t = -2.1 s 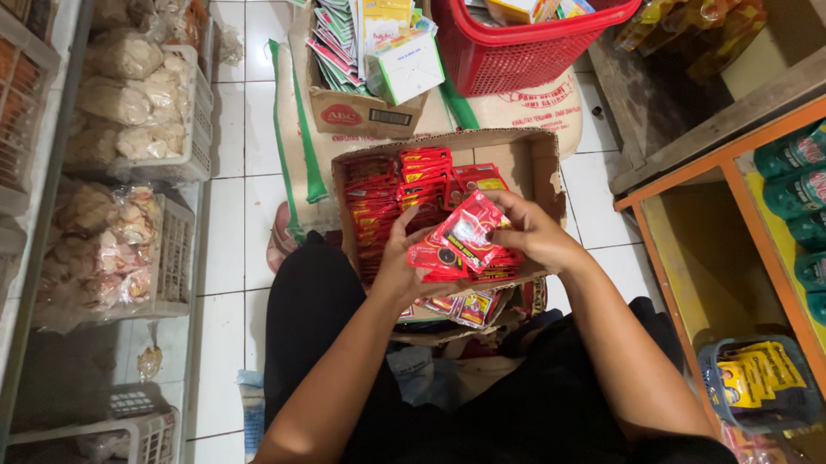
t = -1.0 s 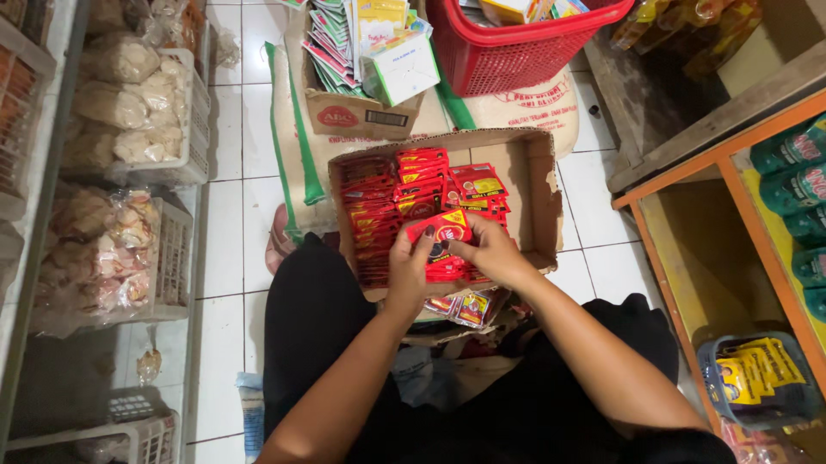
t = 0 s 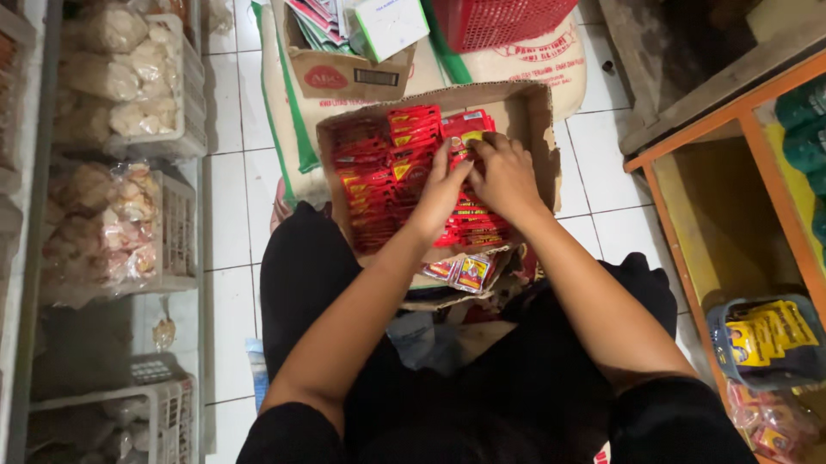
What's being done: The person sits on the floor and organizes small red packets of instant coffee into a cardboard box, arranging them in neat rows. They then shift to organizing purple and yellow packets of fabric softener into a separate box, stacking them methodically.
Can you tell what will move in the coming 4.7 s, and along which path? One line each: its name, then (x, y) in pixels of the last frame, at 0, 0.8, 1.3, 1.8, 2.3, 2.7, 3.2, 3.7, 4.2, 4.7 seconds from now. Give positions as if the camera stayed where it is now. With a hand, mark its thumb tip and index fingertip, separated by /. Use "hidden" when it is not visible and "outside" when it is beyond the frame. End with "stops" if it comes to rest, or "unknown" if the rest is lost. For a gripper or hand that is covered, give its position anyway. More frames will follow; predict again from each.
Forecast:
bunch of red coffee packets: hidden hidden hidden hidden (470, 257) (470, 257) (461, 263) (460, 267) (448, 200) (451, 187)
left hand: (466, 163)/(452, 139) (454, 290)/(442, 265) (442, 285)/(430, 252) (447, 288)/(430, 252) (461, 321)/(450, 278) (453, 295)/(448, 272) (446, 308)/(433, 257) (458, 303)/(451, 256) (452, 233)/(458, 206) (439, 223)/(445, 205)
right hand: (472, 173)/(474, 145) (463, 291)/(456, 280) (445, 254)/(451, 243) (445, 241)/(449, 234) (458, 257)/(464, 254) (460, 256)/(462, 246) (456, 275)/(453, 264) (458, 301)/(456, 286) (458, 198)/(466, 171) (498, 162)/(503, 144)

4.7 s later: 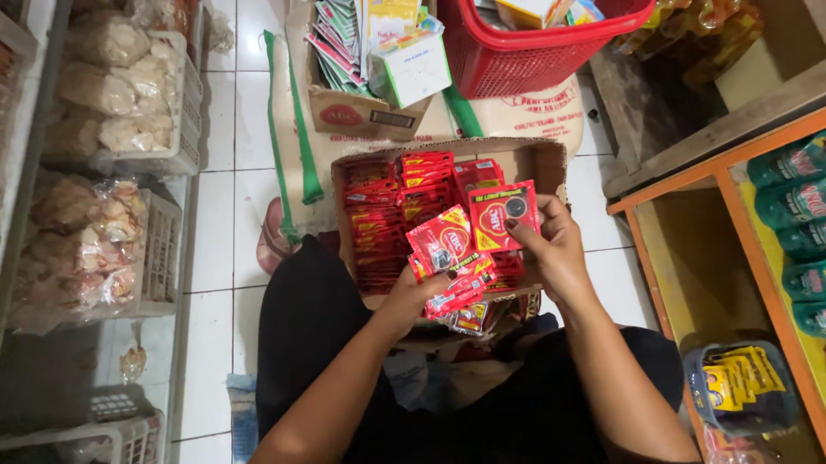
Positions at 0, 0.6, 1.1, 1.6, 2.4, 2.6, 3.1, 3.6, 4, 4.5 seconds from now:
bunch of red coffee packets: (462, 245) (463, 258) (462, 254) (462, 260) (474, 262) (467, 256) (464, 261) (466, 281) (461, 256) (450, 258)
left hand: (448, 279)/(453, 259) (451, 281)/(451, 259) (452, 279)/(455, 261) (461, 287)/(462, 267) (454, 280)/(456, 274) (446, 271)/(450, 261) (438, 261)/(448, 253) (445, 267)/(461, 266) (442, 261)/(448, 249) (435, 263)/(440, 249)
right hand: (512, 226)/(517, 208) (500, 251)/(506, 236) (487, 258)/(493, 229) (485, 257)/(483, 240) (523, 235)/(519, 212) (512, 236)/(513, 222) (523, 228)/(524, 208) (493, 250)/(492, 232) (485, 251)/(497, 217) (468, 261)/(468, 242)

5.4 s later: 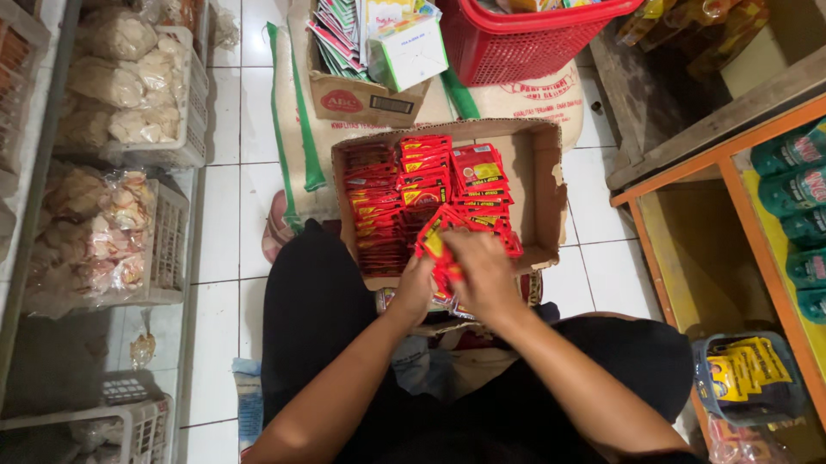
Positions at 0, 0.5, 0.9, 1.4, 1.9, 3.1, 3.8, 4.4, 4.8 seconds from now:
bunch of red coffee packets: (439, 247) (438, 245) (441, 251) (458, 248) (468, 241) (464, 243) (475, 238) (471, 243) (458, 256)
left hand: (435, 248)/(447, 238) (437, 247)/(431, 223) (427, 239)/(436, 225) (423, 234)/(442, 226) (443, 252)/(442, 234) (437, 246)/(446, 232) (439, 250)/(440, 232) (449, 264)/(446, 242) (452, 270)/(450, 243)
right hand: (456, 262)/(452, 234) (482, 244)/(489, 204) (438, 270)/(450, 221) (497, 231)/(493, 207) (503, 226)/(505, 202) (485, 246)/(492, 210) (509, 235)/(517, 201) (498, 241)/(503, 207) (472, 253)/(476, 218)

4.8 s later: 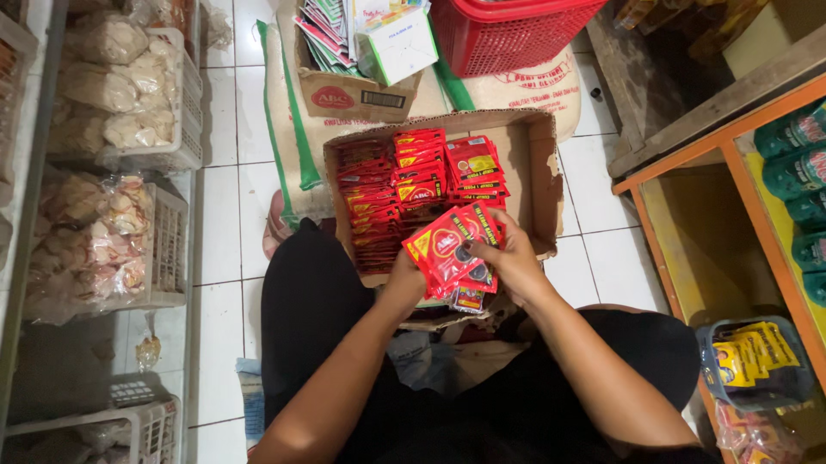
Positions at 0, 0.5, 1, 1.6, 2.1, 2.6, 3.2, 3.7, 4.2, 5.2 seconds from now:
bunch of red coffee packets: (454, 250) (452, 247) (455, 255) (462, 244) (455, 242) (455, 240) (456, 240) (452, 250) (440, 236) (448, 247)
left hand: (449, 265)/(447, 238) (397, 233)/(432, 228) (442, 251)/(449, 239) (429, 244)/(438, 234) (437, 246)/(442, 231) (437, 247)/(441, 233) (435, 248)/(437, 231) (443, 252)/(446, 233) (421, 240)/(423, 223) (433, 244)/(432, 229)
right hand: (468, 247)/(471, 212) (476, 235)/(479, 207) (488, 233)/(483, 208) (542, 205)/(549, 178) (516, 212)/(522, 192) (547, 203)/(557, 179) (551, 198)/(556, 175) (492, 225)/(494, 202) (477, 234)/(488, 204) (470, 247)/(469, 222)

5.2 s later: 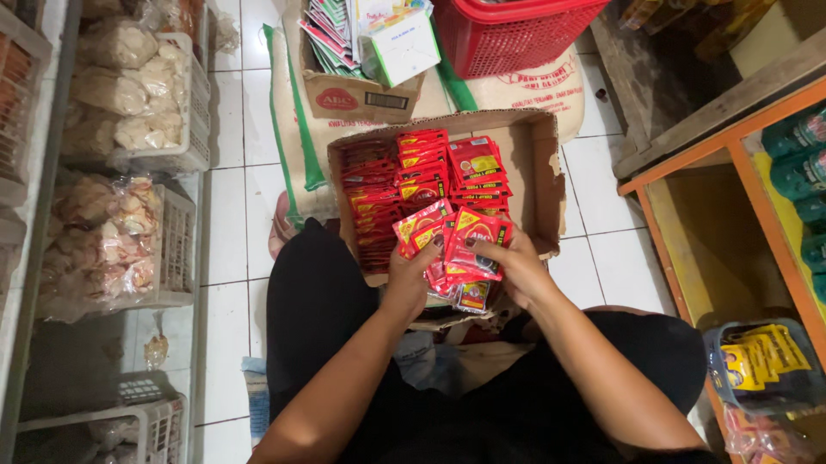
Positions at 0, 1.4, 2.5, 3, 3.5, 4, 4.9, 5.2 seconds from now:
bunch of red coffee packets: (452, 246) (466, 252) (460, 254) (463, 252) (458, 268) (460, 243) (465, 275) (453, 268)
left hand: (437, 244)/(435, 228) (436, 250)/(440, 224) (432, 242)/(432, 219) (401, 220)/(438, 224) (434, 236)/(443, 218) (463, 257)/(464, 239) (449, 244)/(449, 231) (410, 228)/(416, 216)
right hand: (474, 246)/(473, 221) (488, 238)/(483, 228) (485, 242)/(478, 231) (487, 234)/(479, 229) (455, 260)/(460, 236) (466, 241)/(480, 212) (468, 285)/(460, 247) (453, 275)/(453, 247)

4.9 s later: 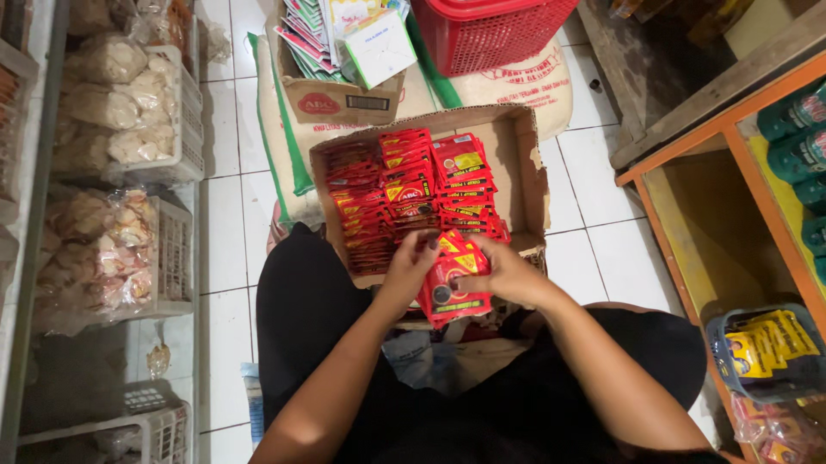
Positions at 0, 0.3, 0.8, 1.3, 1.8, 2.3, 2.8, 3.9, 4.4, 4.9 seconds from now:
bunch of red coffee packets: (454, 276) (443, 269) (446, 266) (446, 260) (444, 265) (442, 265) (440, 268) (444, 150) (444, 159) (458, 160)
left hand: (439, 245)/(439, 232) (399, 231)/(405, 218) (421, 236)/(435, 227) (434, 242)/(443, 234) (425, 241)/(458, 239) (422, 244)/(448, 239) (437, 259)/(422, 241) (461, 287)/(453, 262) (437, 262)/(433, 247) (412, 241)/(412, 229)
right hand: (456, 286)/(448, 248) (442, 276)/(442, 248) (440, 276)/(444, 239) (444, 272)/(460, 209) (432, 322)/(463, 200) (428, 305)/(458, 210) (430, 297)/(428, 245) (456, 151)/(447, 132) (459, 177)/(443, 135) (518, 260)/(519, 235)

